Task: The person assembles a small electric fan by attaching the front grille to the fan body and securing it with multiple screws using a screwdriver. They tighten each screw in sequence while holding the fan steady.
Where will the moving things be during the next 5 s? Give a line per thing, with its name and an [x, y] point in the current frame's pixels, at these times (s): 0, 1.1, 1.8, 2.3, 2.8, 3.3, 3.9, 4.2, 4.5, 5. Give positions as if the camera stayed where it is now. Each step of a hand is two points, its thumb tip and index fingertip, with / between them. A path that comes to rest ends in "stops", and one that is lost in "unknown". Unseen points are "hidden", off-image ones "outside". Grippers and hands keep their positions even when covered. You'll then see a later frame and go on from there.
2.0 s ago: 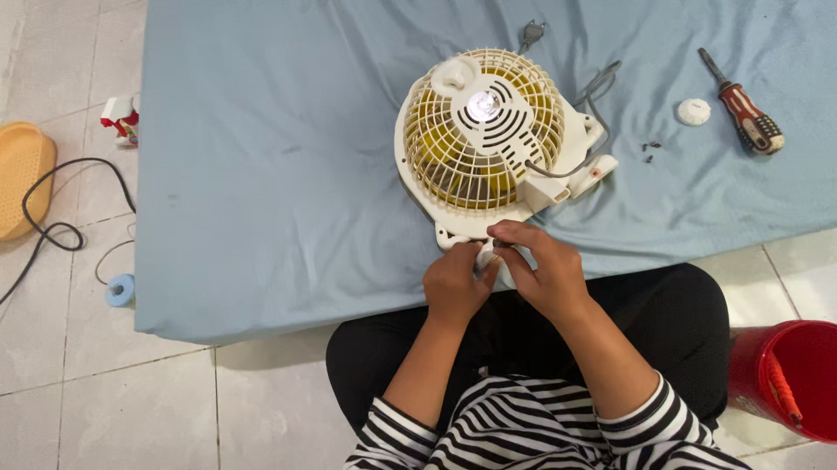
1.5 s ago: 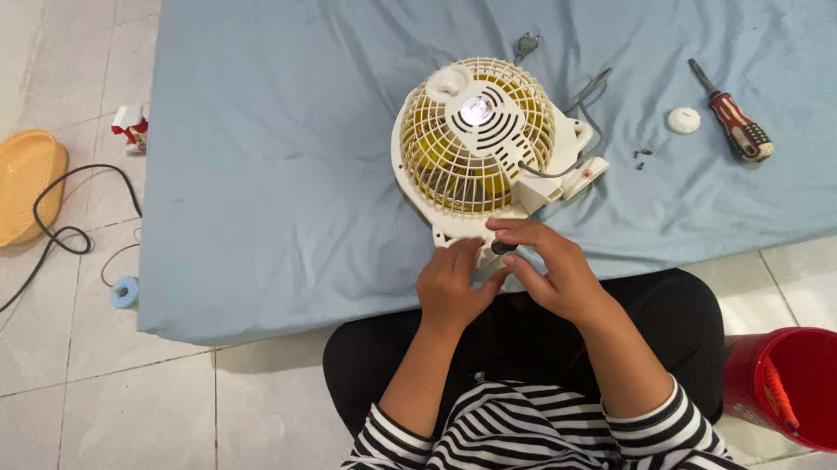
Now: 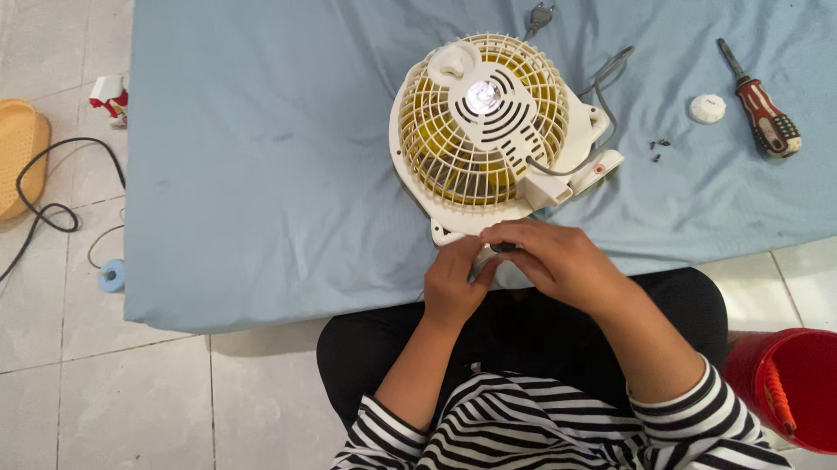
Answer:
small black-handled screwdriver: [504, 245] hidden [495, 249] [502, 254] [497, 257] [491, 260] [493, 262] [494, 263] [495, 264] hidden
left hand: [498, 259]/[480, 240] [492, 254]/[480, 245] [489, 261]/[472, 249] [484, 265]/[475, 257] [489, 265]/[477, 252] stops
right hand: [505, 261]/[489, 233] [465, 243]/[493, 258] [481, 269]/[493, 264] [490, 275]/[506, 270] [488, 241]/[489, 267] [479, 297]/[493, 286] [490, 246]/[503, 272] [489, 235]/[487, 263] [495, 308]/[495, 293] [484, 257]/[511, 267]

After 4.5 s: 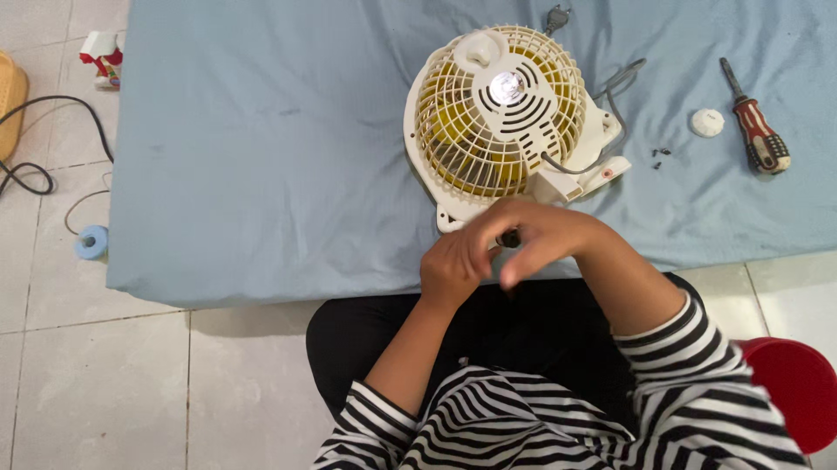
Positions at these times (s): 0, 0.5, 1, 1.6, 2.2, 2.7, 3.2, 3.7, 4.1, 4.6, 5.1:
right hand: [509, 279]/[503, 268] [492, 235]/[515, 248] [517, 222]/[508, 251] [488, 273]/[510, 276] [484, 230]/[502, 258] [513, 217]/[502, 250] [490, 246]/[498, 241] [498, 223]/[509, 254] [493, 231]/[499, 251] [468, 233]/[493, 248] [497, 235]/[504, 241]

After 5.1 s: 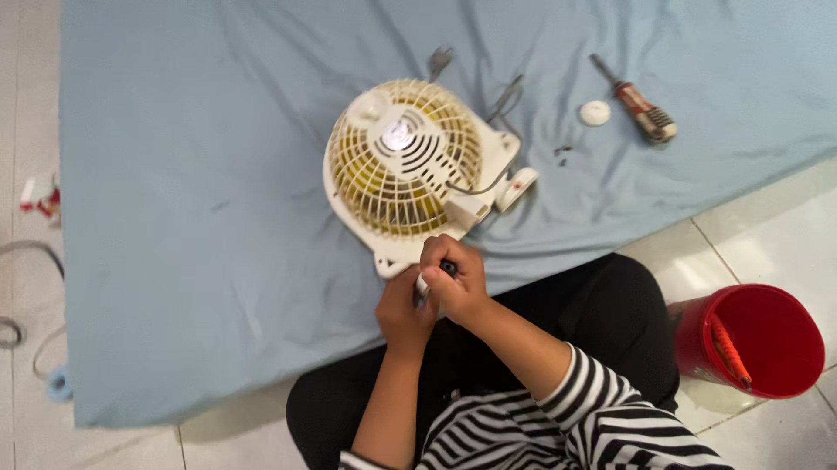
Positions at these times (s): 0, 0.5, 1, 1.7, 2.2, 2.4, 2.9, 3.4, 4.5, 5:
small white electric fan with yellow blades: [408, 167] [417, 173] [424, 170] [424, 149] [409, 158] stops
small black-handled screwdriver: [446, 269] [496, 243] [591, 170] [601, 180] [480, 247] [481, 247] [477, 253] [476, 252] [502, 223] [496, 224]
small dark screw: hidden hidden [568, 164] [562, 184] [485, 230] [456, 248] [452, 251] [453, 248] [469, 250] [464, 252]
left hand: [437, 280]/[421, 268] [446, 293]/[424, 278] [477, 275]/[451, 267] [536, 304]/[509, 255] [451, 271]/[462, 261] [451, 275]/[462, 259] [450, 278]/[461, 259] [451, 278]/[461, 259] [457, 253]/[476, 265] [455, 254]/[474, 264]
right hand: [424, 270]/[434, 273] [509, 257]/[506, 238] [572, 178]/[580, 165] [567, 184]/[565, 176] [465, 249]/[460, 242] [464, 251]/[459, 243] [458, 254]/[457, 242] [456, 249]/[455, 239] [523, 217]/[529, 208] [512, 218]/[517, 211]

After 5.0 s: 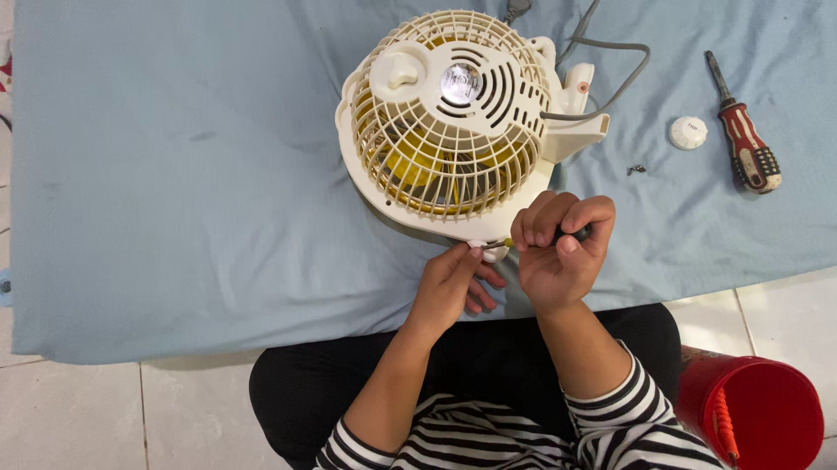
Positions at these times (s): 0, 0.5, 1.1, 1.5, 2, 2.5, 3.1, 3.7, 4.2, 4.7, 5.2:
small white electric fan with yellow blades: [450, 124] [450, 124] [451, 126] [455, 127] [459, 124] [463, 119] stops
small black-handled screwdriver: [543, 238] [538, 241] [489, 244] [505, 236] [509, 235] [503, 236] [511, 232] [507, 238] [517, 235] stops
small dark screw: [485, 247] [485, 248] [487, 247] [488, 247] [486, 241] hidden hidden hidden [504, 253] stops
right hand: [567, 238]/[572, 227] [553, 244]/[556, 232] [497, 253]/[501, 238] [506, 245]/[518, 227] [511, 243]/[523, 224] [505, 241]/[508, 223] [499, 241]/[512, 214] [515, 242]/[514, 229] [514, 239]/[526, 220] [517, 237]/[533, 219] [519, 240]/[524, 224]

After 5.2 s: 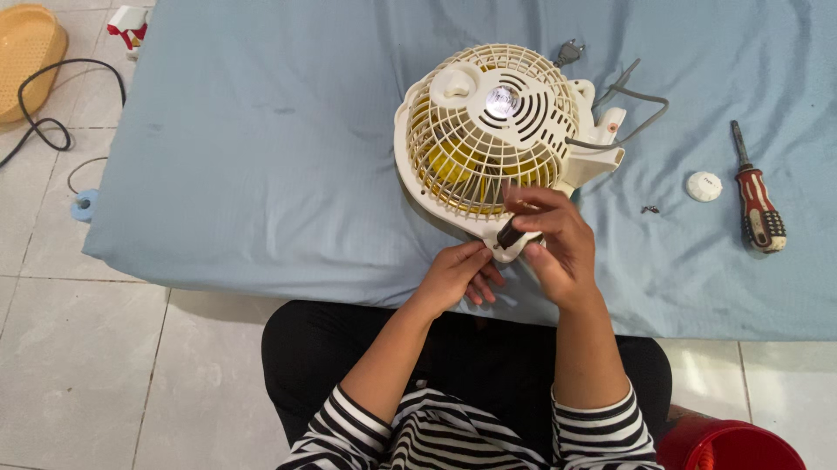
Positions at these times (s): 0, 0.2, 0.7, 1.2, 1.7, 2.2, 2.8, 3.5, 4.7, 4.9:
small black-handled screwdriver: [511, 234] [505, 237] [509, 235] [514, 237] [510, 237] [509, 235] [507, 240] [502, 243] [498, 252] [493, 253]
small dark screw: [496, 247] hidden hidden hidden hidden hidden hidden [477, 254] [487, 253] [485, 255]
right hand: [513, 242]/[519, 227] [509, 244]/[512, 228] [509, 243]/[522, 229] [505, 245]/[527, 233] [505, 244]/[521, 231] [506, 247]/[521, 232] [506, 250]/[518, 234] [483, 244]/[509, 233] [525, 263]/[525, 255] [523, 261]/[530, 258]

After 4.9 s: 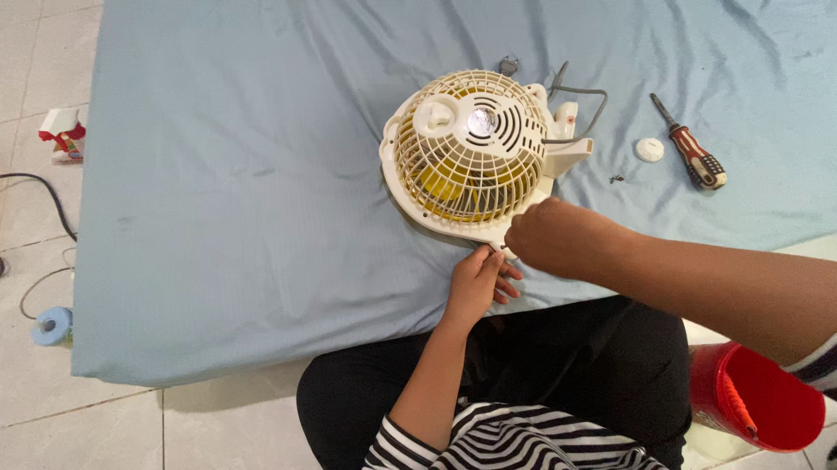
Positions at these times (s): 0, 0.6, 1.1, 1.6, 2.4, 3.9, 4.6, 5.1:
small black-handled screwdriver: [509, 244] [511, 247] [519, 243] hidden hidden hidden [512, 249] [530, 220]
right hand: [537, 243]/[543, 239] [532, 252]/[540, 248] [502, 250]/[501, 240] [510, 238]/[511, 245] [516, 222]/[522, 250] [522, 233]/[525, 263] [544, 228]/[541, 250] [525, 225]/[523, 232]

